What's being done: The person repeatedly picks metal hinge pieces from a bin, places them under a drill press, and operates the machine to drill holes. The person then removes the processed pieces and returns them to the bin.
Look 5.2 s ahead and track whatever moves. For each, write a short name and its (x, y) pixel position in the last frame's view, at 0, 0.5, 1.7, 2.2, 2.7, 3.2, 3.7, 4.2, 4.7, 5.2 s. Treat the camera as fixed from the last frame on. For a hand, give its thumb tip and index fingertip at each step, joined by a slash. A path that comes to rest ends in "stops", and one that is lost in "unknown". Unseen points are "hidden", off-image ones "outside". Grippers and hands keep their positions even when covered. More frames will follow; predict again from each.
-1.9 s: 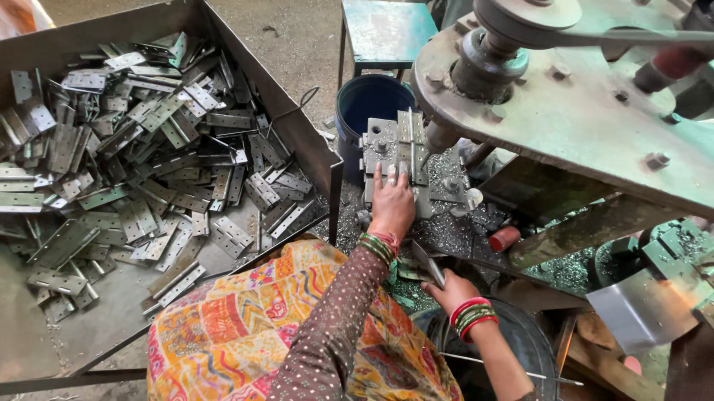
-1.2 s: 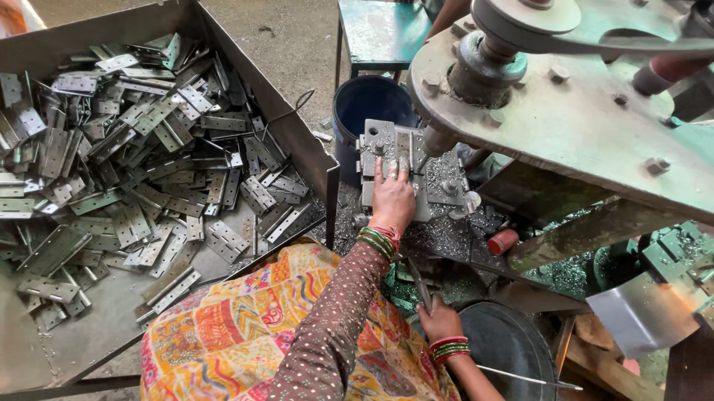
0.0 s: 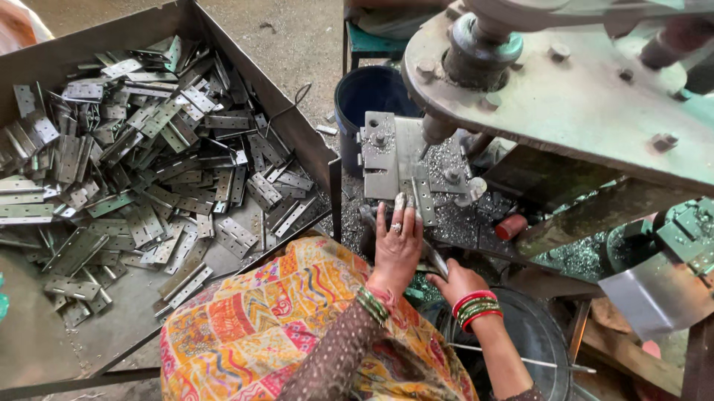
metal drill press lever: (435, 258) (433, 257) (432, 263) (427, 266) (426, 270) (427, 273) (426, 276) (427, 278) (437, 257) (447, 260)
steel hinge: (416, 200) (400, 175) (411, 186) (411, 177) (411, 171) (412, 164) (410, 155) (411, 144) stops
left hand: (414, 231)/(412, 211) (423, 190)/(423, 180) (424, 204)/(408, 183) (410, 195)/(404, 180) (407, 201)/(402, 185) (408, 193)/(405, 180) (406, 187)/(404, 184) (411, 182)/(408, 178) (269, 218)/(252, 208) (201, 243)/(193, 235)
right hand: (427, 275)/(449, 274) (428, 277)/(450, 278) (427, 281)/(451, 281) (422, 286)/(439, 284) (422, 292)/(435, 293) (425, 292)/(438, 291) (424, 290)/(439, 289) (425, 294)/(439, 293) (436, 277)/(454, 283) (440, 279)/(455, 281)

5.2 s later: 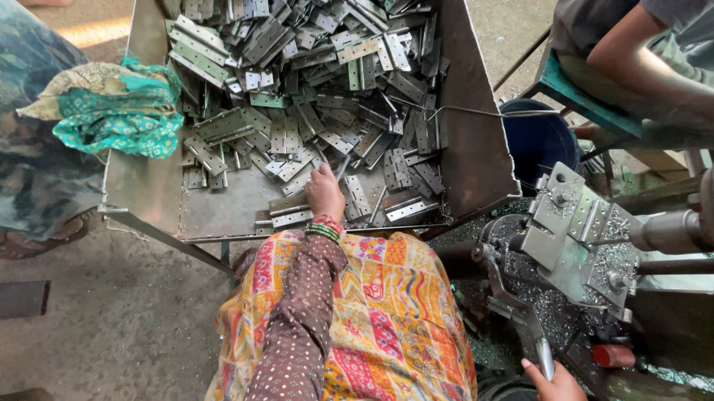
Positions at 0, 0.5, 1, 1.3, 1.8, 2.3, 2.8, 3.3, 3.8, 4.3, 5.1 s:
metal drill press lever: (540, 345) (529, 333) (537, 338) (538, 335) (544, 338) (512, 341) (512, 340) (515, 342) (509, 339) (511, 342) (544, 342)
steel hinge: (589, 219) (589, 219) (589, 219) (589, 219) (592, 211) (596, 208) (599, 197) (594, 193) hidden hidden hidden
steel hinge: (325, 167) (343, 179) (557, 239) (561, 249) (577, 256) (581, 251) (585, 241) (582, 234) (587, 226) (594, 217) (583, 297)
left hand: (331, 183)/(328, 171) (351, 189)/(333, 181) (558, 252)/(583, 236) (543, 263)/(568, 236) (579, 291)/(576, 268) (578, 284)/(574, 268) (574, 274)/(569, 264) (574, 264)/(564, 260) (581, 262)/(569, 254) (589, 255)/(574, 248) (586, 318)/(597, 309)
right hand: (522, 358)/(533, 369) (514, 349)/(529, 360) (524, 354)/(538, 369) (523, 351)/(541, 364) (529, 355)/(552, 366) (500, 355)/(511, 362) (496, 356)/(507, 366) (502, 357)/(514, 368) (500, 354)/(511, 363) (501, 356)/(514, 364) (533, 351)/(550, 359)

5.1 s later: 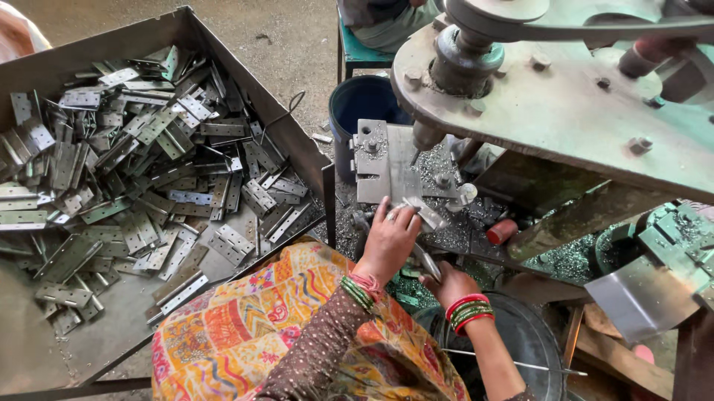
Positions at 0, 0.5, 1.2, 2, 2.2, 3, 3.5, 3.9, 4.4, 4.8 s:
metal drill press lever: (427, 263) (427, 260) (424, 270) (427, 265) (419, 276) (421, 270) (419, 271) (419, 277) (425, 272) (429, 274)
steel hinge: (419, 212) (393, 181) (406, 178) (407, 173) (405, 166) (403, 162) (400, 158) (403, 158) (405, 148) (400, 149)
left hand: (415, 228)/(418, 216) (392, 190)/(386, 166) (404, 200)/(399, 185) (403, 200)/(404, 195) (403, 190)/(398, 179) (402, 192)/(399, 183) (400, 194)/(397, 186) (400, 193)/(395, 186) (405, 189)/(399, 192) (357, 216)/(349, 206)
right hand: (421, 275)/(440, 272) (422, 278)/(443, 277) (419, 288)/(435, 290) (424, 286)/(442, 286) (417, 291)/(433, 292) (419, 289)/(438, 289) (416, 288)/(432, 288) (418, 293)/(432, 292) (423, 293)/(438, 289) (426, 294)/(442, 294)

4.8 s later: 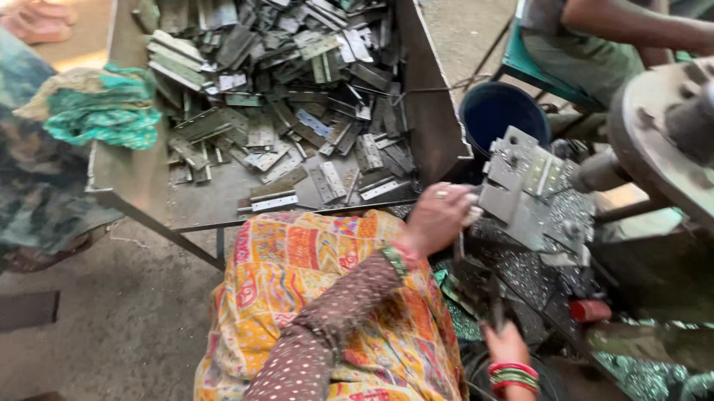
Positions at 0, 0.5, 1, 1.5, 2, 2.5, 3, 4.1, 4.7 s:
metal drill press lever: (495, 303) (506, 294) (503, 289) (503, 293) (500, 292) (501, 289) (503, 291) (506, 291) (511, 291)
steel hinge: (543, 175) (543, 175) (543, 175) (543, 175) (545, 164) (553, 155) (555, 151) hidden hidden
steel hinge: (328, 182) (325, 171) (347, 181) (534, 212) (536, 206) (542, 194) (546, 188) (553, 178) (566, 202)
left hand: (475, 215)/(471, 201) (323, 170)/(326, 150) (348, 180)/(357, 177) (524, 247)/(529, 238) (523, 219)/(526, 205) (526, 215)/(524, 207) (531, 212)/(523, 207) (534, 214)/(525, 209) (565, 233)/(570, 224)
right hand: (484, 319)/(498, 328) (491, 308)/(505, 320) (492, 306)/(507, 320) (489, 307)/(507, 318) (487, 309)/(503, 319) (487, 312)/(508, 317) (490, 310)/(509, 320) (495, 309)/(512, 316) (497, 304)/(516, 314)

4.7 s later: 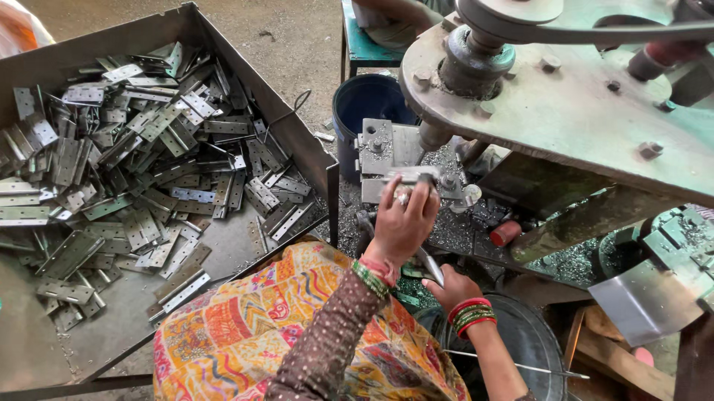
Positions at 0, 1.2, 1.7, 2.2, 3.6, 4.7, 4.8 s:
steel hinge: (412, 178) (408, 182) (411, 170) (409, 154) stops
steel hinge: (182, 287) (182, 287) (182, 287) (182, 287) (182, 287) (284, 211) (329, 181)
left hand: (427, 203)/(427, 193) (406, 207)/(403, 198) (410, 204)/(407, 199) (411, 192)/(403, 191) (301, 218)/(298, 201) (271, 221)/(268, 203) (317, 196)/(313, 179)
right hand: (423, 282)/(444, 281) (420, 298)/(435, 298) (421, 296)/(434, 294) (424, 296)/(438, 304) (430, 289)/(446, 294) (424, 284)/(442, 288) (424, 285)/(443, 290)

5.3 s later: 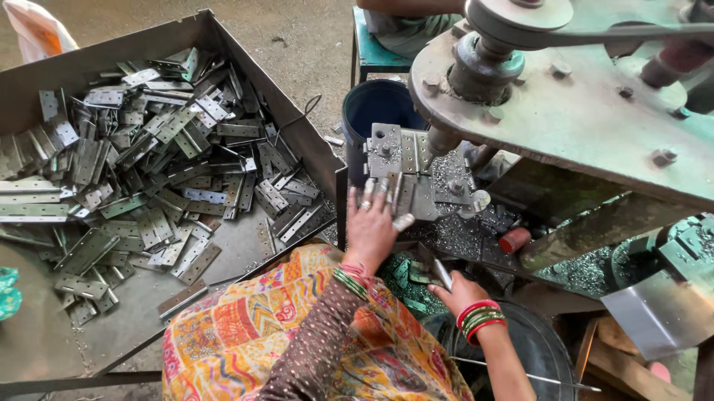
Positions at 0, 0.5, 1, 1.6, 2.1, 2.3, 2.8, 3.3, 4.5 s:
metal drill press lever: (436, 267) (433, 265) (437, 265) (434, 266) (433, 266) (425, 285) (439, 268) (436, 265) (431, 274)
steel hinge: (416, 154) (409, 143) (413, 136) (411, 129) hidden hidden hidden hidden hidden
steel hinge: (395, 195) (409, 184) (413, 176) (411, 164) (409, 155) (408, 153) (421, 210) (409, 178) (416, 179)
left hand: (405, 215)/(387, 191) (415, 202)/(406, 188) (419, 197)/(409, 192) (414, 187)/(407, 187) (410, 186)/(406, 184) (409, 187)/(404, 185) (417, 242)/(415, 227) (428, 196)/(423, 191) (414, 201)/(409, 187)
right hand: (431, 286)/(453, 286) (430, 287)/(449, 285) (435, 292)/(454, 290) (433, 291)/(452, 291) (431, 293)/(450, 293) (422, 298)/(436, 299) (430, 283)/(452, 283) (431, 284)/(452, 284) (428, 295)/(442, 298)

